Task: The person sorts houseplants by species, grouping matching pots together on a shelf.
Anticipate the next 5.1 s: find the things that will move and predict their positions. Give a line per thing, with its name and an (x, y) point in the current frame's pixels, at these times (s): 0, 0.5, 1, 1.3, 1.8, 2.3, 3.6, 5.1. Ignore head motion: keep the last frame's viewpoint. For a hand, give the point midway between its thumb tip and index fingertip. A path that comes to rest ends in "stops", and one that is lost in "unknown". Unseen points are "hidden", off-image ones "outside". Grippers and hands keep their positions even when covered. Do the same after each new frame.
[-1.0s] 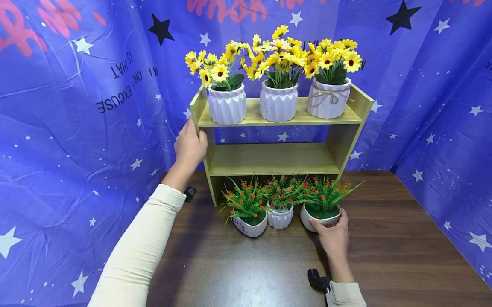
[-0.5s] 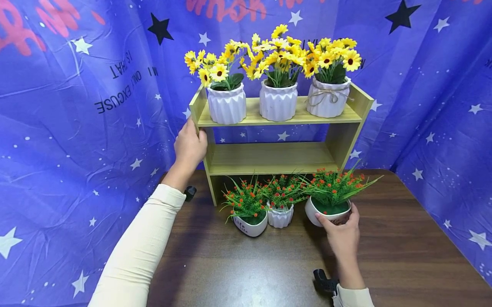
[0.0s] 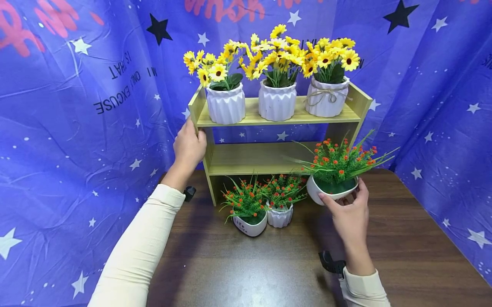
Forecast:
orange-flowered plant in white oval "Life" pot: (334, 178) (321, 161) (317, 153) (315, 149) stops
right hand: (341, 185) (329, 166) (323, 154) (321, 150) (321, 147) (323, 172) (283, 208) (291, 208)

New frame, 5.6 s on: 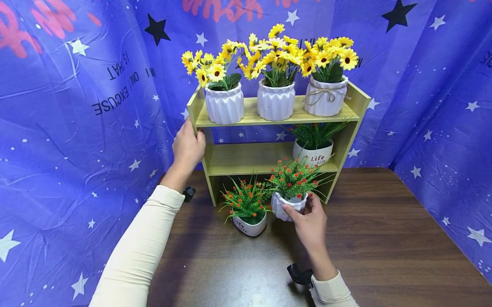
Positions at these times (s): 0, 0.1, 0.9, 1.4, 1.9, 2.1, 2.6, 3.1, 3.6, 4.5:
orange-flowered plant in white ribbed pot: (291, 194) (291, 188) (282, 160) (277, 152) (275, 148) stops
right hand: (293, 199) (293, 195) (287, 164) (282, 152) (279, 146) (279, 146) (288, 162) (283, 207) (261, 220) (254, 215)

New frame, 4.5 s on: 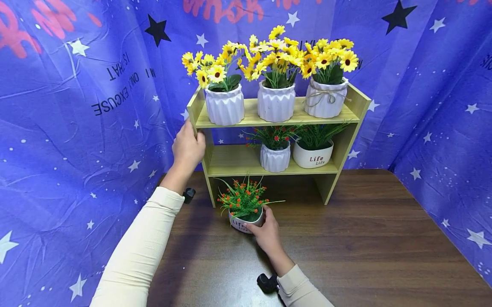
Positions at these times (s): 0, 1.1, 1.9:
orange-flowered plant in white oval "Life" pot: (245, 209) (240, 171) (231, 156)
right hand: (253, 216) (252, 176) (242, 156)

